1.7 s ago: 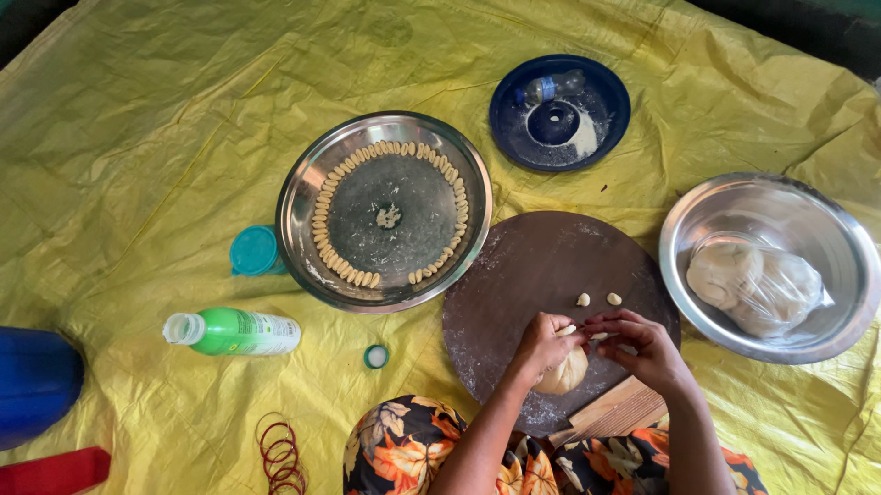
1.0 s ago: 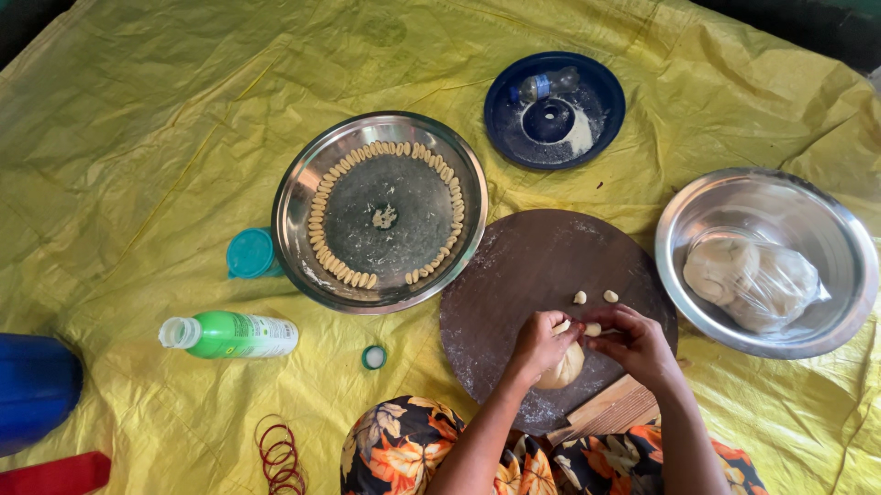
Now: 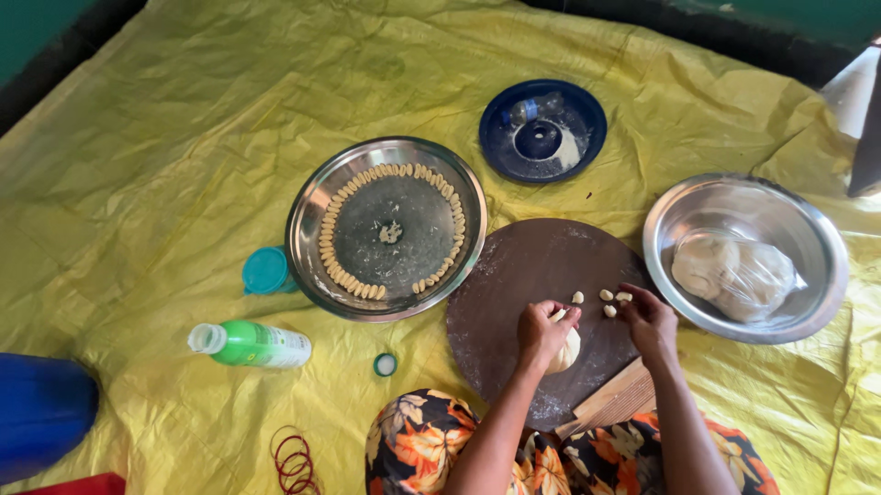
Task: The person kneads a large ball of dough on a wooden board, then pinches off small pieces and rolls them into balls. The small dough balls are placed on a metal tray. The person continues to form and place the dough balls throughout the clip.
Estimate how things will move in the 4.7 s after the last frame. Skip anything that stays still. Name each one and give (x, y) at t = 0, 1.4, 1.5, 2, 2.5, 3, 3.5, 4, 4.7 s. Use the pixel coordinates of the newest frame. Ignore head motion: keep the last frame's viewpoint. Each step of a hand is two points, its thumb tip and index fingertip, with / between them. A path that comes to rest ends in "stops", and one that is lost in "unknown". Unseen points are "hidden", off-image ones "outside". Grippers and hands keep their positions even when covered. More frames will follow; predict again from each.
large dough lump: (564, 349) outside (563, 477) (521, 378) (525, 377) (543, 386) (582, 353) (574, 349) (533, 328)
small dough ball: (624, 296) hidden hidden hidden (585, 291) stops
left hand: (578, 309)/(571, 316) (597, 445)/(602, 439) (591, 416)/(593, 416) (518, 320)/(526, 334) (514, 312)/(540, 328) (537, 315)/(554, 336) (578, 262)/(597, 286) (568, 272)/(580, 279) (511, 264)/(528, 270)
right hand: (623, 301)/(622, 287) (597, 303)/(597, 296) (593, 309)/(597, 300) (613, 296)/(621, 290) (549, 332)/(545, 307) (540, 333)/(553, 346) (603, 311)/(605, 306) (625, 308)/(610, 299) (546, 391)/(550, 389)

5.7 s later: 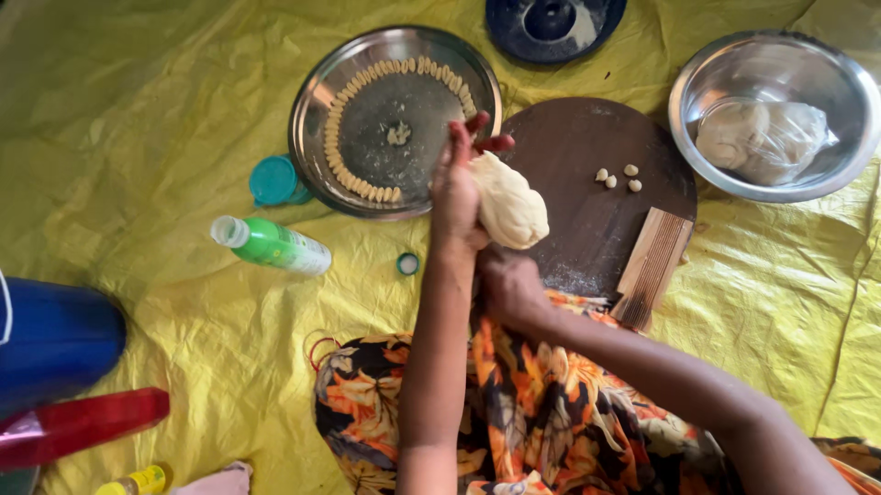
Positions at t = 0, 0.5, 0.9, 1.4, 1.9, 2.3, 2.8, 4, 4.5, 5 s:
large dough lump: (508, 203) (524, 216) (553, 226) (561, 213) (568, 201) (565, 226) (557, 230) (533, 210) stops
small dough ball: hidden hidden hidden hidden hidden hidden hidden (566, 155) (594, 148) (594, 148)
left hand: (448, 129)/(484, 120) (472, 145)/(502, 148) (549, 157)/(516, 178) (560, 164)/(535, 150) (579, 202)/(577, 185) (569, 214)/(574, 212) (577, 221)/(560, 215) (535, 184)/(535, 180) (533, 186)/(534, 178) (525, 188)/(524, 166)
right hand: (489, 288)/(482, 265) (562, 250)/(554, 244) (567, 188)/(560, 179) (561, 182)/(565, 171) (588, 174)/(581, 175) (601, 167)/(590, 168) (567, 200)/(572, 187) (567, 160)/(561, 139) (594, 146)/(579, 139) (598, 144)/(585, 138)

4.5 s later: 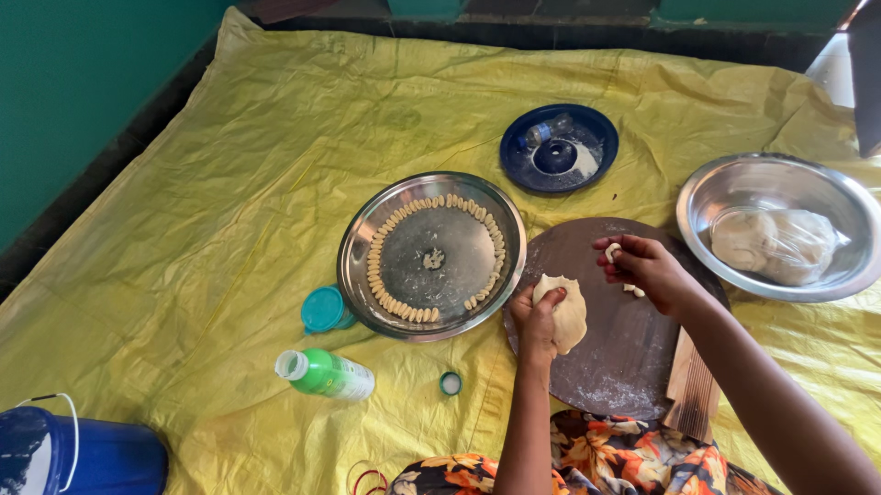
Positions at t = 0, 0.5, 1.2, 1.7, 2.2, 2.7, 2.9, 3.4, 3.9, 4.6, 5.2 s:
large dough lump: (563, 313) (563, 312) (576, 327) (580, 333) (577, 333) (580, 337) (584, 338) (580, 338) (587, 339) (594, 337) (583, 335)
small dough ball: (613, 252) (612, 252) (600, 263) (588, 277) (583, 284) (589, 290) (588, 286) (588, 284) (594, 272) (587, 275) (567, 274)
left hand: (561, 290)/(560, 282) (553, 292)/(549, 271) (561, 304)/(564, 294) (590, 291)/(582, 274) (579, 284)/(571, 286) (591, 296)/(583, 285) (588, 288)/(584, 280) (584, 286)/(580, 284) (589, 285)/(590, 284) (591, 281)/(594, 275) (569, 277)/(571, 269)
right hand: (612, 250)/(596, 245) (616, 248)/(602, 244) (612, 263)/(602, 254) (602, 276)/(593, 270) (591, 294)/(581, 278) (602, 291)/(596, 283) (600, 289)/(580, 270) (597, 288)/(585, 275) (602, 276)/(597, 267) (597, 277)/(596, 269) (588, 299)/(576, 287)

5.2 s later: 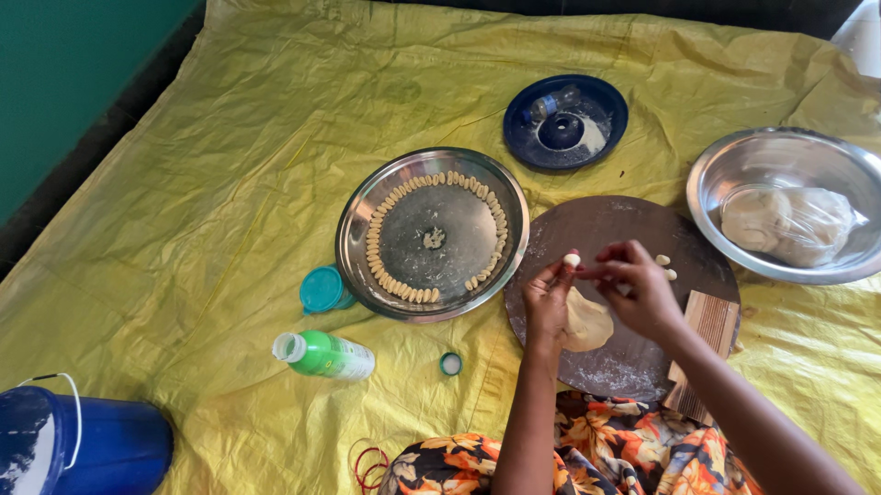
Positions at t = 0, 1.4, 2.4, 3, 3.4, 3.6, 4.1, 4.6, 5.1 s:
large dough lump: (586, 322) (589, 338) (590, 337) (586, 332) (595, 344) (594, 344) (588, 338) (612, 343) (606, 352)
small dough ball: (571, 260) (611, 286) (616, 279) (638, 290) stops
left hand: (573, 263)/(575, 254) (613, 292)/(605, 289) (611, 287)/(606, 284) (589, 276)/(587, 280) (610, 285)/(610, 294) (603, 280)/(605, 291) (588, 270)/(583, 277) (635, 295)/(616, 299) (634, 307)/(619, 295)
right hand: (592, 286)/(580, 274) (615, 282)/(626, 291) (615, 280)/(620, 284) (629, 274)/(636, 287) (617, 302)/(609, 281) (620, 294)/(618, 284) (586, 339)/(601, 317) (628, 307)/(627, 304) (677, 288)/(672, 279)

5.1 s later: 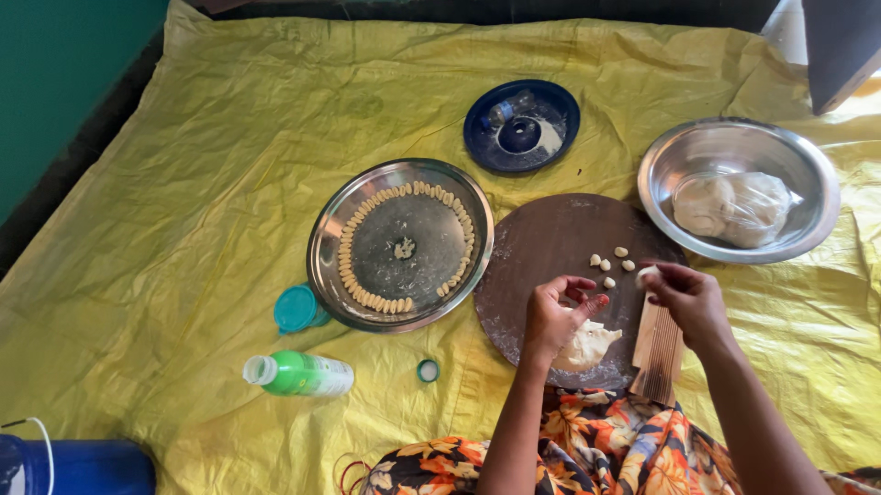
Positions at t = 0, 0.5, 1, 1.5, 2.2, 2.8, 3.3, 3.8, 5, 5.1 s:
small dough ball: (647, 276) (608, 299) (603, 304) (613, 292) (617, 300) (617, 312) (615, 311) (614, 309) (622, 295) (620, 296)
left hand: (609, 299)/(595, 288) (597, 297)/(596, 299) (591, 296)/(576, 268) (614, 304)/(607, 286) (613, 306)/(610, 298) (622, 312)/(617, 302) (611, 306)/(607, 304) (610, 315)/(617, 299) (617, 309)/(613, 297) (620, 311)/(615, 292)
right hand: (651, 278)/(647, 269) (628, 303)/(618, 295) (607, 317)/(598, 292) (624, 297)/(615, 281) (627, 306)/(620, 290) (632, 318)/(613, 299) (605, 322)/(599, 299) (631, 306)/(621, 298) (634, 301)/(629, 287) (634, 303)/(630, 290)

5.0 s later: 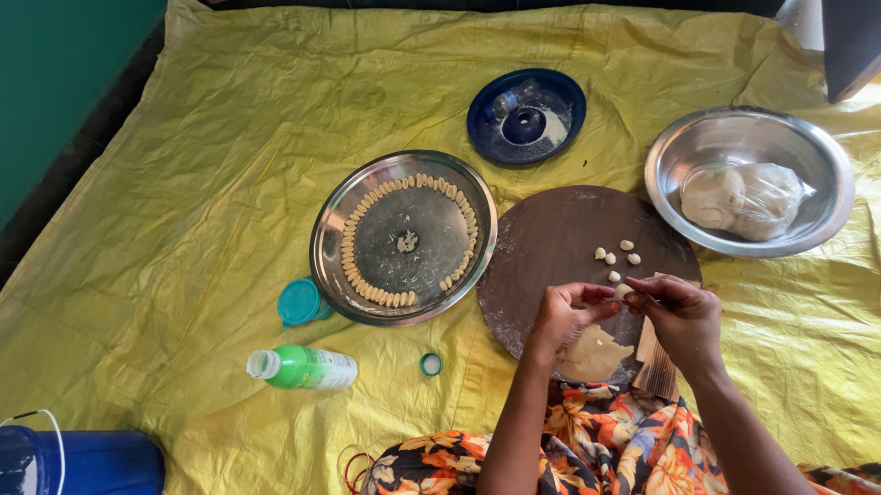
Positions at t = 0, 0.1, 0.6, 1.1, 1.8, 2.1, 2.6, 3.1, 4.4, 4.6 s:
large dough lump: (593, 353) (598, 354) (593, 354) (589, 346) (587, 346) (586, 346) (576, 339) (581, 346) (571, 332) (571, 335)
small dough ball: (624, 292) (621, 293) (610, 295) (602, 291) (595, 290) (595, 293) (567, 270) (583, 280) (568, 270) (567, 272)
left hand: (618, 306)/(614, 293) (621, 308)/(616, 289) (603, 284)/(612, 307) (606, 299)/(603, 288) (601, 298)/(601, 287) (600, 297)/(601, 287) (562, 269)/(580, 276) (582, 284)/(597, 280) (566, 271)/(574, 274) (563, 272)/(580, 275)
right hand: (635, 298)/(630, 284) (635, 299)/(631, 287) (615, 312)/(605, 282) (612, 299)/(610, 283) (607, 299)/(606, 288) (612, 296)/(604, 295) (586, 329)/(584, 317) (595, 297)/(603, 276) (603, 319)/(596, 307) (575, 324)/(596, 317)

